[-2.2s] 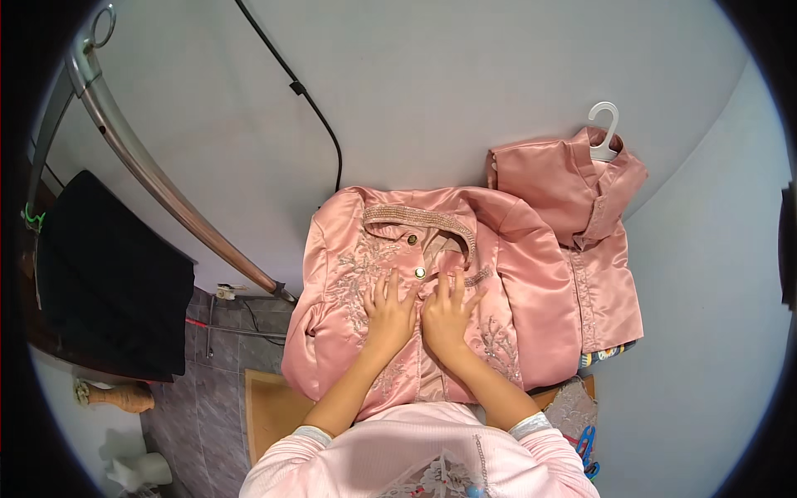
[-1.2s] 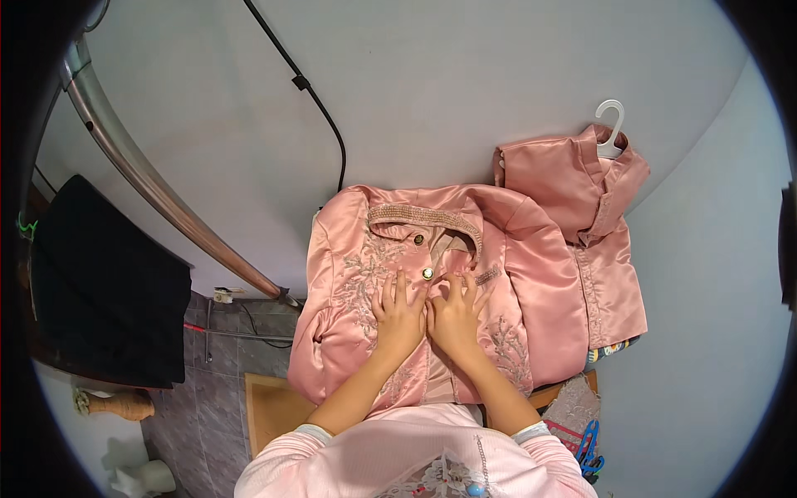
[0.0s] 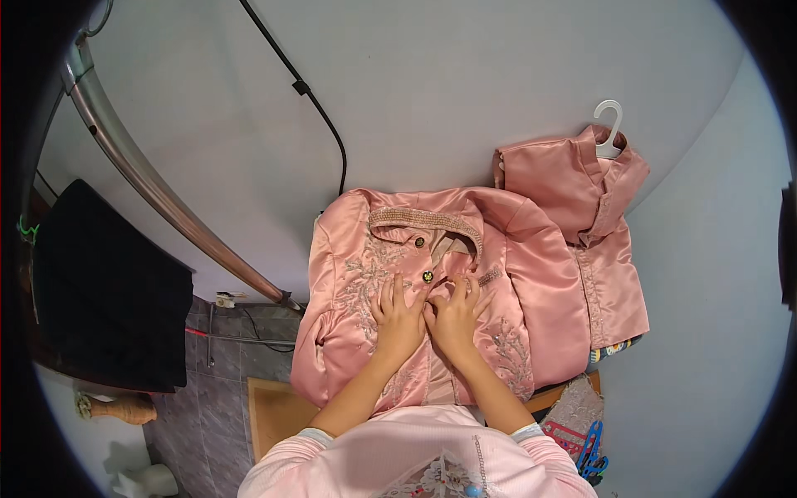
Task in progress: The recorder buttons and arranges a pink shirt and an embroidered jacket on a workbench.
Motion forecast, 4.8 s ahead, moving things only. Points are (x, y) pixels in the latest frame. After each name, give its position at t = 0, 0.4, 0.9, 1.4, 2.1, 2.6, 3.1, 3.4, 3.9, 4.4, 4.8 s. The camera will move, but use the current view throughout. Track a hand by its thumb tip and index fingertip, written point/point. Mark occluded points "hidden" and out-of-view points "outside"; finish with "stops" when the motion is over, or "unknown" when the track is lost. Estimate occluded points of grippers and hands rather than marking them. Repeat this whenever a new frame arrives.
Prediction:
left hand: (419, 313)/(423, 291) (416, 314)/(420, 292) (418, 314)/(421, 291) (417, 314)/(421, 291) (416, 315)/(422, 291) (415, 315)/(423, 291) (414, 316)/(422, 292) (398, 280)/(393, 253) (370, 235)/(367, 193) (386, 215)/(386, 199) (370, 233)/(375, 190)
right hand: (427, 309)/(433, 304) (424, 308)/(436, 306) (429, 304)/(438, 300) (426, 307)/(441, 304) (441, 303)/(450, 306) (448, 311)/(456, 314) (457, 321)/(463, 316) (514, 278)/(516, 265) (492, 225)/(481, 199) (476, 205)/(471, 188) (493, 200)/(487, 183)

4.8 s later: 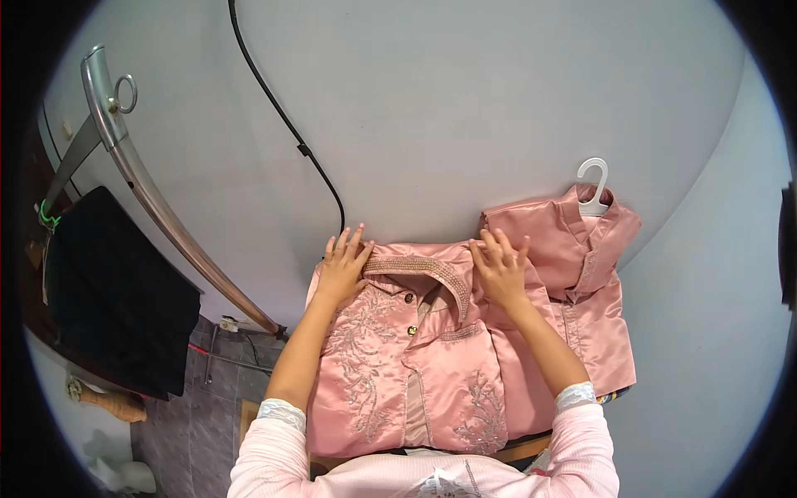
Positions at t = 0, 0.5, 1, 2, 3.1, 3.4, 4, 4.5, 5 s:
pink embroidered satin jacket: (421, 349) (428, 356) (424, 365) (422, 385) outside outside outside (426, 492) (435, 455)
left hand: (366, 282)/(372, 243) (362, 257)/(362, 261) (362, 289)/(361, 283) (336, 336)/(340, 324) (330, 491)/(343, 488) outside outside (299, 449)/(319, 446) (309, 389)/(318, 374)
right hand: (480, 259)/(475, 243) (508, 281)/(507, 274) (489, 312)/(486, 274) (538, 326)/(534, 312) (569, 479)/(572, 471) (559, 491)/(559, 484) (552, 490)/(550, 485) (574, 441)/(581, 430) (586, 398)/(590, 383)

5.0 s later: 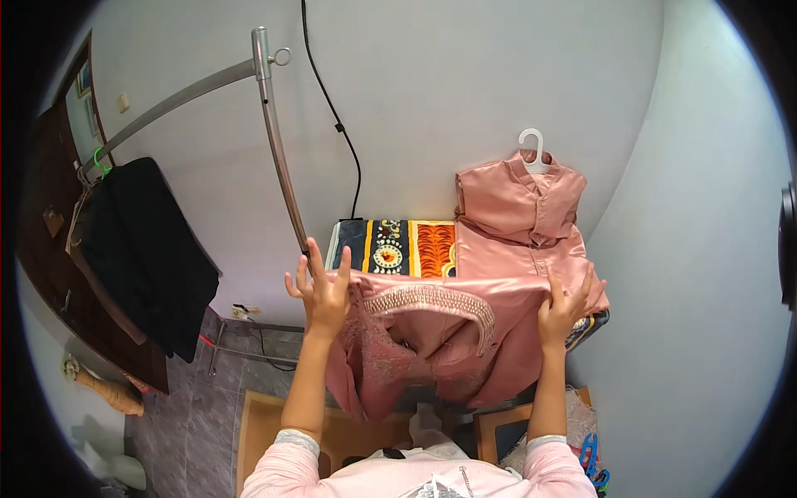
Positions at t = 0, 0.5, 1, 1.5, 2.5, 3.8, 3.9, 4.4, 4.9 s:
pink embroidered satin jacket: (433, 339) (439, 292) (432, 308) (421, 317) (424, 310) (435, 309) stops
pink sleeveless shirt on white hanger: (523, 228) (523, 228) (523, 228) (523, 228) (523, 228) (524, 216) (525, 211) (545, 196) (588, 200)
left hand: (336, 273)/(347, 250) (363, 181)/(380, 157) (418, 283)/(407, 260) (423, 341)/(413, 322) (411, 317)/(402, 292) (435, 311)/(433, 284) stops
right hand: (554, 293)/(549, 270) (538, 196)/(534, 178) (483, 246)/(481, 230) (422, 270)/(421, 264) (451, 243)/(444, 231) (548, 176)/(559, 162) (555, 171)/(566, 158) (599, 143)/(610, 132) (662, 143)/(674, 138)

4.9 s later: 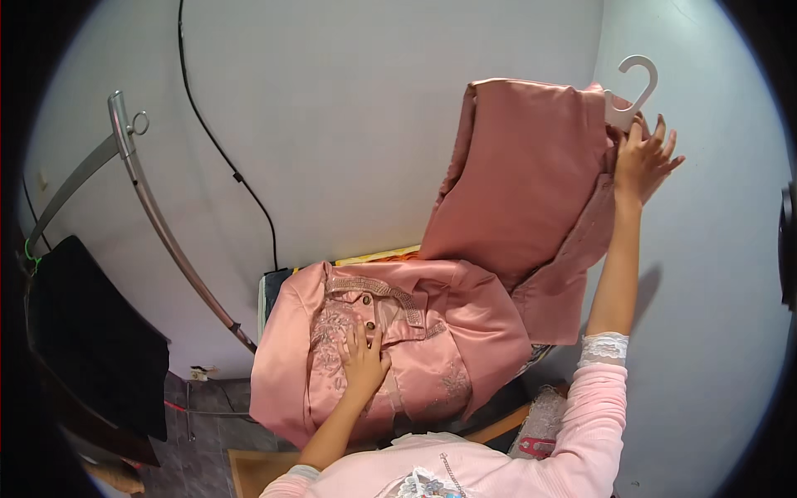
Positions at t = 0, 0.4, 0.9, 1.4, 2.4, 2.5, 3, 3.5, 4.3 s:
pink embroidered satin jacket: (386, 349) (386, 349) (386, 349) (386, 349) (379, 346) (382, 339) (371, 341) (304, 339) (299, 372)
pink sleeveless shirt on white hanger: (538, 205) (593, 233) (611, 336) (567, 433) (483, 462) (477, 452) (426, 438) (402, 396) (408, 363)
left hand: (384, 353)/(377, 327) (368, 358)/(357, 341) (362, 358)/(353, 342) (418, 412)/(395, 388) (378, 392)/(348, 377) (385, 377)/(351, 359) (292, 373)/(284, 356) (213, 377)/(204, 352) (354, 421)/(298, 425)
right hand: (621, 129)/(637, 121) (702, 176)/(716, 168) (710, 276)/(727, 264) (656, 381)/(678, 364) (543, 423)/(568, 390) (533, 418)/(556, 390) (487, 397)/(507, 368) (452, 349)/(467, 329) (419, 304)/(427, 275)

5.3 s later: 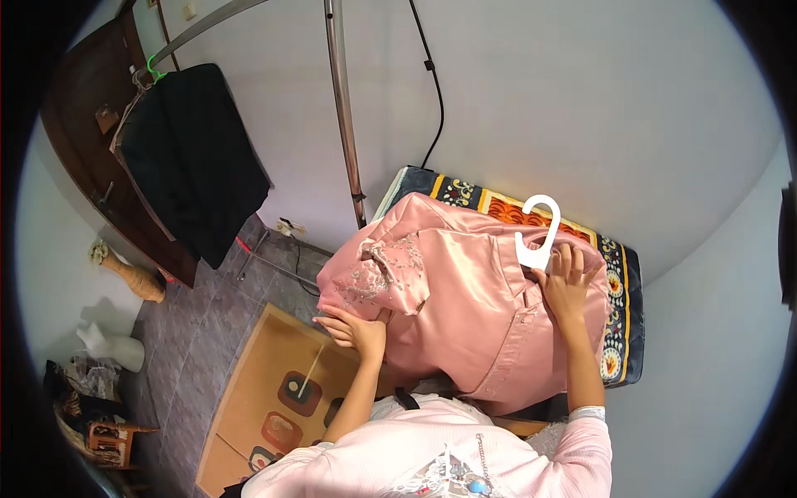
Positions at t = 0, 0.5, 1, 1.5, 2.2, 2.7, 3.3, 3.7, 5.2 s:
pink embroidered satin jacket: (380, 268) (378, 271) (385, 263) (438, 247) (412, 253) (443, 268) (500, 260) (495, 266) (517, 272)
pink sleeveless shirt on white hanger: (483, 317) (480, 319) (474, 335) (478, 347) (491, 325) (498, 333) (497, 338) (488, 346) (487, 351)
left hand: (386, 306)/(318, 307) (342, 340)/(329, 333) (381, 335)/(365, 288) (386, 240)/(372, 197) (471, 268)/(468, 235) (447, 249)/(462, 206) (450, 245)/(464, 243) (492, 285)/(509, 278) (443, 251)/(456, 249)
right hand: (533, 271)/(557, 254) (538, 279)/(562, 267) (541, 310)/(568, 295) (530, 322)/(553, 306) (489, 241)/(512, 224) (499, 255)/(507, 240) (573, 294)/(583, 288) (516, 299)/(528, 289) (614, 305)/(619, 309)

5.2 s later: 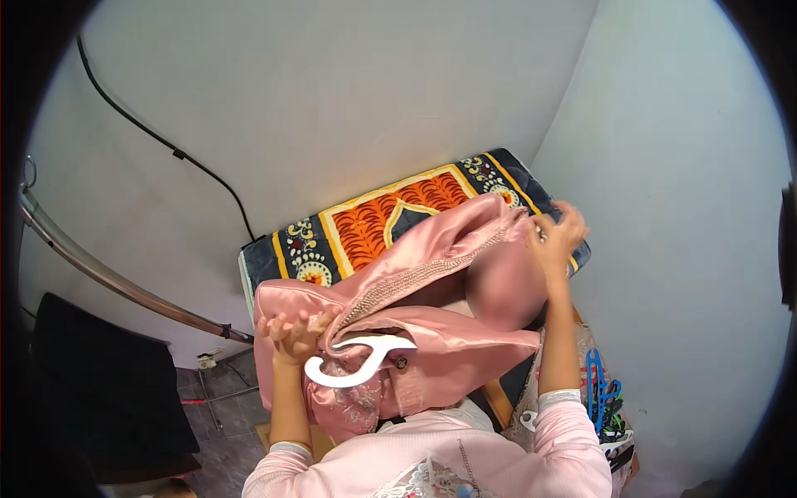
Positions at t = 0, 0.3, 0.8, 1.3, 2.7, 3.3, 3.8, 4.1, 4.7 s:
pink embroidered satin jacket: (405, 284) (411, 281) (418, 297) (424, 297) (405, 300) (382, 308) (387, 308) (386, 310) (381, 331)
pink sleeveless shirt on white hanger: (438, 364) (436, 364) (429, 371) (430, 370) (422, 362) (419, 366) (416, 370) (415, 369) (414, 376)
left hand: (327, 315)/(335, 307) (320, 313)/(330, 306) (319, 309)/(328, 299) (326, 309)/(328, 294) (319, 319)/(333, 295) (325, 323)/(336, 297) (329, 321)/(341, 297) (329, 321)/(339, 299) (334, 340)/(332, 301)
right hand: (519, 230)/(526, 229) (482, 302)/(492, 303) (575, 311)/(580, 295) (512, 335)/(514, 328) (527, 334)/(517, 302) (494, 334)/(508, 330) (450, 359)/(452, 337) (443, 334)/(449, 297) (411, 317)/(418, 291)

